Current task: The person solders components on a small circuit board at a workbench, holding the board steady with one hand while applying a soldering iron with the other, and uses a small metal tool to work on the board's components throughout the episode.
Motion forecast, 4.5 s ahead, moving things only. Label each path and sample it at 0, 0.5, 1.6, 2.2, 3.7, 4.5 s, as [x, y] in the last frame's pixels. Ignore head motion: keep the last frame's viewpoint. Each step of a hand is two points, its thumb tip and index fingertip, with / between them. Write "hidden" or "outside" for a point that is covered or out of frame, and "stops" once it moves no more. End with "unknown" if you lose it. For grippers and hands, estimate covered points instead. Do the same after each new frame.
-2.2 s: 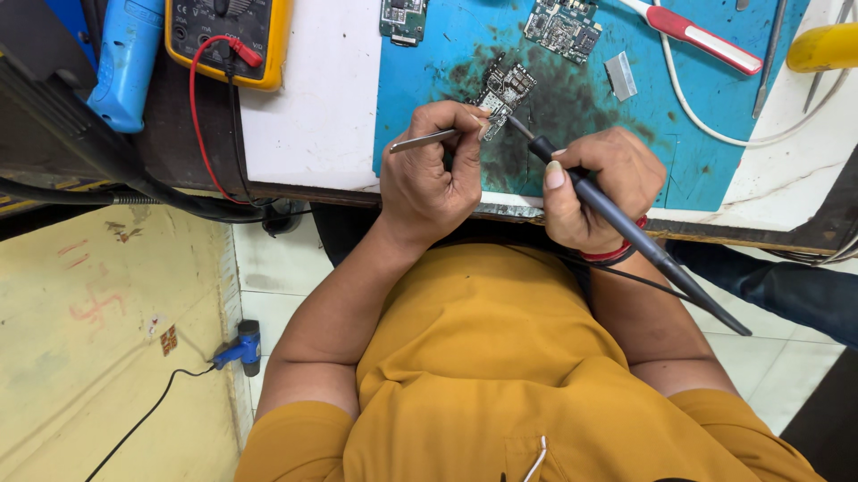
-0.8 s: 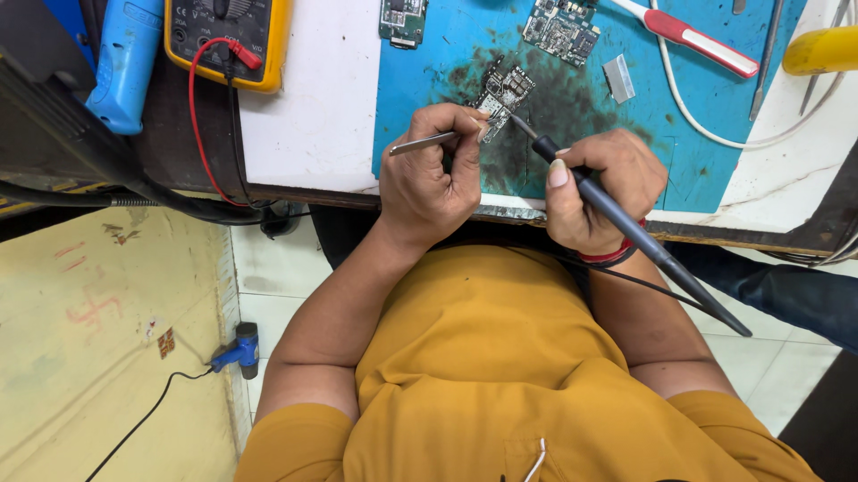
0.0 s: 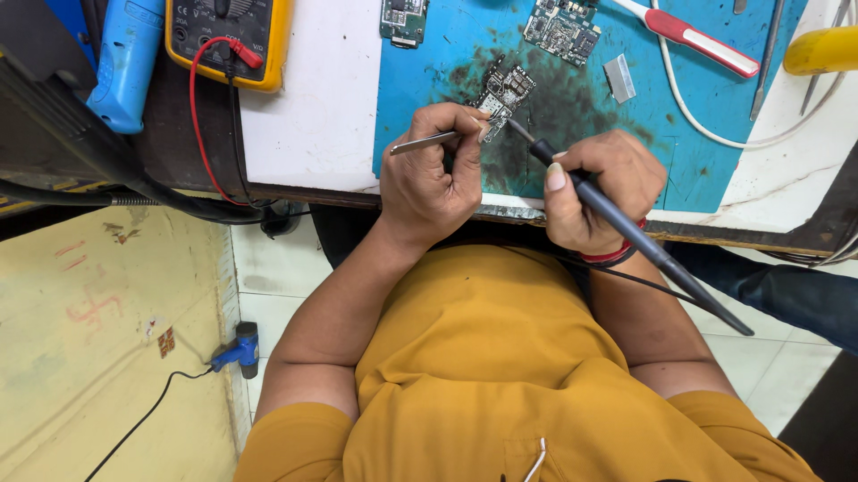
dark soldering iron: [611, 213] [610, 211] [609, 214] [609, 214] [607, 186] [613, 213]
right hand: [554, 161]/[568, 161] [553, 161]/[566, 162] [556, 160]/[568, 162] [554, 161]/[567, 161] [564, 154]/[587, 136] [560, 167]/[573, 164]

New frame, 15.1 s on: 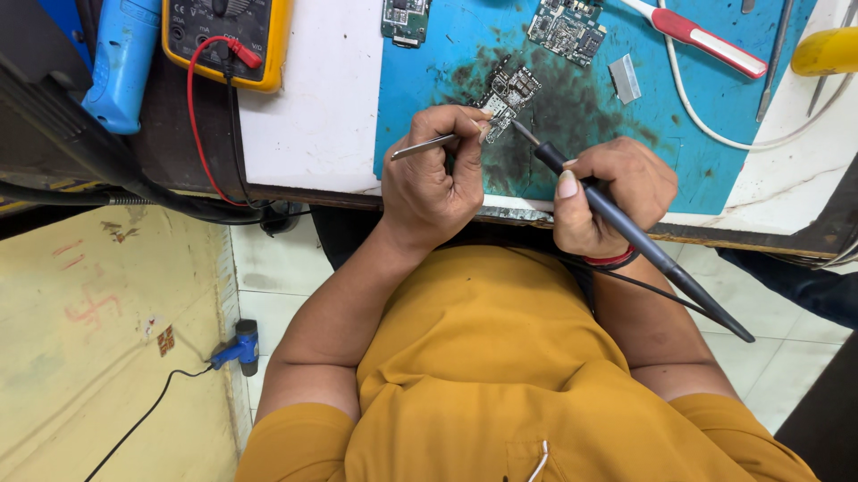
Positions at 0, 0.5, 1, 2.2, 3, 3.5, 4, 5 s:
dark soldering iron: [615, 217] [616, 216] [545, 148] [603, 218] [596, 214] stops
left hand: [482, 126]/[468, 124] [482, 127]/[469, 126] [474, 121]/[458, 114] [466, 127]/[449, 119] stops
right hand: [565, 168]/[580, 166] [569, 167]/[583, 166] [536, 147]/[526, 108] [549, 167]/[558, 169] [544, 163]/[553, 165] stops

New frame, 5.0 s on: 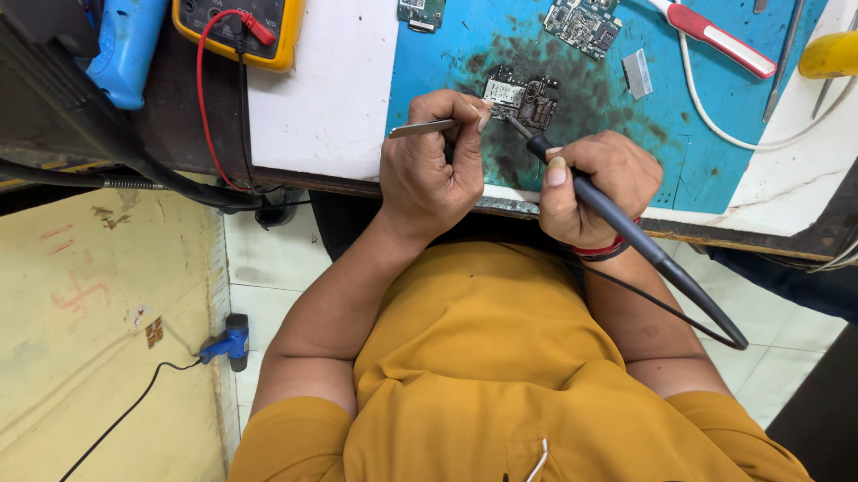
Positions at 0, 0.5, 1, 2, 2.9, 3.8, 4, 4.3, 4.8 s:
dark soldering iron: [607, 210] [605, 211] [606, 210] [625, 206] stops
right hand: [556, 155]/[564, 157] [556, 154]/[564, 156] [557, 153]/[563, 157] [567, 160]/[582, 155] stops

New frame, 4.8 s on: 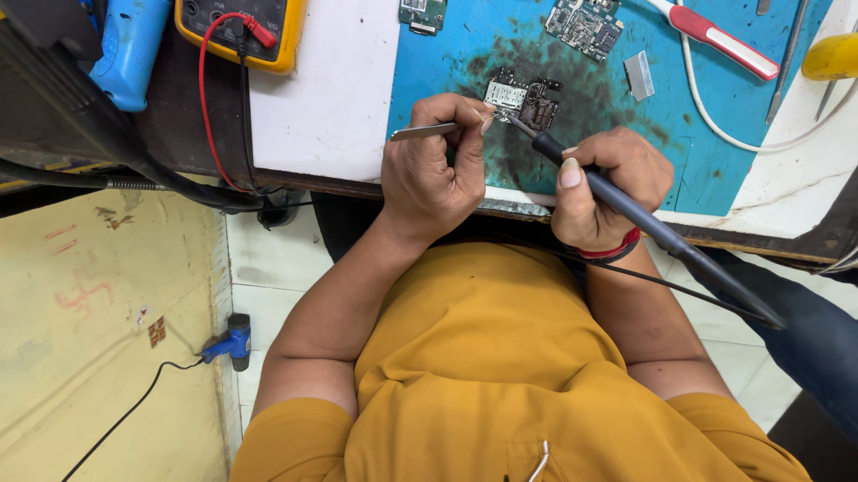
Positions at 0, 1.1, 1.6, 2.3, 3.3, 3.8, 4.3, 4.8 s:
dark soldering iron: [625, 205] [624, 207] [624, 206] [558, 169] [571, 152] [643, 194] [635, 192] [633, 195]
metal tweezers: [438, 129] [438, 129] [438, 128] [426, 114] [425, 118] [432, 84] stops
small black circuit board with silver shield: [523, 100] [523, 100] [523, 100] [515, 105] [498, 100] [502, 96] stops
left hand: [482, 118]/[469, 116] [483, 117]/[470, 114] [482, 117]/[469, 114] [476, 109]/[460, 100] [478, 111]/[457, 101] [489, 85]/[474, 75] stops
right hand: [567, 158]/[580, 157] [567, 156]/[581, 157] [568, 157]/[581, 158] [541, 138]/[544, 120] [542, 124]/[571, 82] [589, 142]/[595, 143] [580, 141]/[587, 145] [577, 142]/[583, 148]

